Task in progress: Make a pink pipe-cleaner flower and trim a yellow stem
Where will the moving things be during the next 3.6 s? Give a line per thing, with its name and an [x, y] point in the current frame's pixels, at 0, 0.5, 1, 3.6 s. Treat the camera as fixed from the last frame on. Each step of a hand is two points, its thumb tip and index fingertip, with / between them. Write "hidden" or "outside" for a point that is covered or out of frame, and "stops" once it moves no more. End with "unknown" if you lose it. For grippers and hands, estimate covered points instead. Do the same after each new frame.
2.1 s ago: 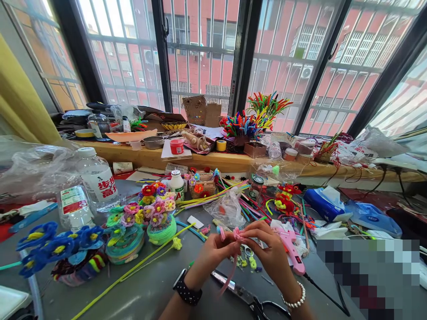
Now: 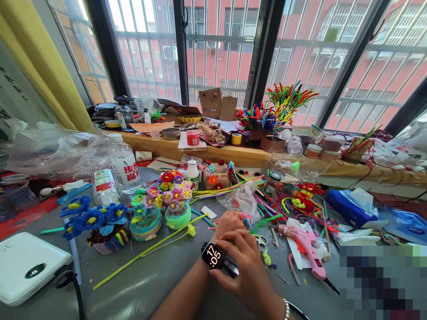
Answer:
right hand: [215, 270]/[214, 245] [213, 275]/[213, 247] [225, 281]/[214, 259] [216, 310]/[207, 256]

